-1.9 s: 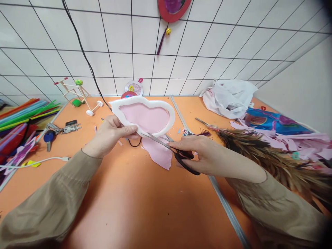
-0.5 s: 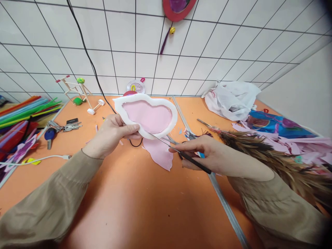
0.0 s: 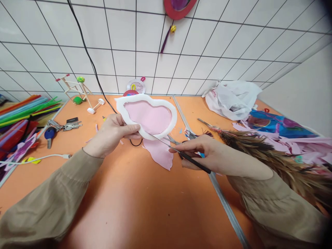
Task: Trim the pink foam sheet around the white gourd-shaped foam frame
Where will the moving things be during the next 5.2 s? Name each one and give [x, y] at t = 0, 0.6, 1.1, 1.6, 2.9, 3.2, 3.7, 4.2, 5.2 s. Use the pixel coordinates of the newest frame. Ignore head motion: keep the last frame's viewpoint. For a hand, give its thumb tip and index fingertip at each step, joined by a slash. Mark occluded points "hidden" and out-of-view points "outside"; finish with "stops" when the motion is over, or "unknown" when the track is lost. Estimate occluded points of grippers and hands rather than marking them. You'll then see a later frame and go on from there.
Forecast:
left hand: [146, 128]/[142, 130] [145, 126]/[142, 129] [145, 126]/[142, 127] [145, 126]/[143, 128] [149, 129]/[143, 134] [148, 129]/[145, 131] [151, 131]/[146, 135] [151, 129]/[146, 132] [148, 126]/[144, 127]
right hand: [178, 163]/[176, 166] [177, 162]/[179, 168] [178, 166]/[176, 165] [181, 167]/[173, 160] [178, 170]/[170, 160] [173, 167]/[170, 159] [181, 171]/[171, 163] [172, 164]/[164, 159] [170, 162]/[162, 157]

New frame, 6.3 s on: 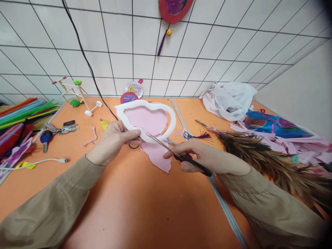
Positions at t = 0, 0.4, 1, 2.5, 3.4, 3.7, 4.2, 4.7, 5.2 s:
black-handled scissors: [177, 155] [177, 155] [176, 155] [175, 154] [173, 153] stops
right hand: [175, 168]/[165, 162] [173, 169]/[163, 159] [171, 169]/[162, 159] [171, 167]/[162, 160] [168, 168]/[158, 159] [167, 167]/[159, 159] [166, 166]/[159, 158] [166, 164]/[162, 161] [166, 164]/[165, 161]

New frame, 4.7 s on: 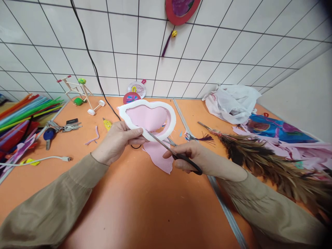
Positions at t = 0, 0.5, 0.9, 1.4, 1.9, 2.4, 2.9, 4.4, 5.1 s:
right hand: [169, 165]/[164, 161] [168, 164]/[167, 162] [174, 171]/[169, 164] [177, 172]/[170, 166] [173, 172]/[166, 164] [173, 169]/[168, 163] [171, 168]/[170, 164] [183, 174]/[172, 166] [181, 173]/[171, 166]

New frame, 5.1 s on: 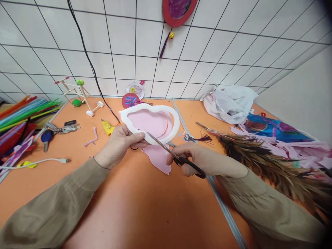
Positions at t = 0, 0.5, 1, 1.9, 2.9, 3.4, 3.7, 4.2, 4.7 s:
white gourd-shaped foam frame with pink sheet: [151, 123] [151, 123] [151, 124] [152, 126] [150, 123] [145, 118] [153, 121] [174, 147] [168, 187]
black-handled scissors: [175, 156] [175, 156] [173, 156] [172, 156] [171, 153] [175, 167] [161, 181] [162, 192] [162, 201]
left hand: [151, 134]/[149, 136] [149, 133]/[148, 135] [152, 134]/[150, 137] [152, 135]/[151, 138] [151, 134]/[149, 136] [145, 130]/[144, 129] [149, 134]/[148, 133] [173, 172]/[167, 168] [164, 214]/[161, 205]
right hand: [180, 174]/[170, 167] [179, 175]/[170, 168] [174, 175]/[169, 167] [170, 174]/[168, 167] [167, 170]/[167, 166] [171, 188]/[165, 173] [168, 195]/[163, 183] [165, 205]/[163, 190] [165, 214]/[155, 196]

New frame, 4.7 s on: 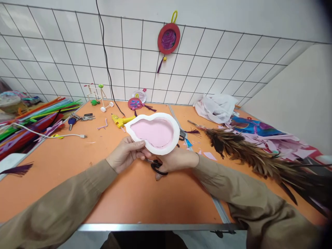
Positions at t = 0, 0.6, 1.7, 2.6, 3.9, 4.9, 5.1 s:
white gourd-shaped foam frame with pink sheet: [154, 132] [150, 138] [144, 134] [145, 135] [144, 135] [153, 149] [152, 149]
black-handled scissors: [154, 164] [149, 164] [142, 165] [138, 167] stops
left hand: [150, 142]/[150, 148] [147, 147]/[146, 151] [142, 143]/[142, 148] [143, 143]/[142, 146] [145, 143]/[142, 146] [151, 156]/[148, 159] [151, 156]/[148, 159]
right hand: [156, 176]/[149, 164] [152, 169]/[151, 166] [149, 169]/[138, 165] [162, 125]/[148, 123] [159, 125]/[155, 119] [151, 139]/[147, 141] [150, 140]/[148, 142]

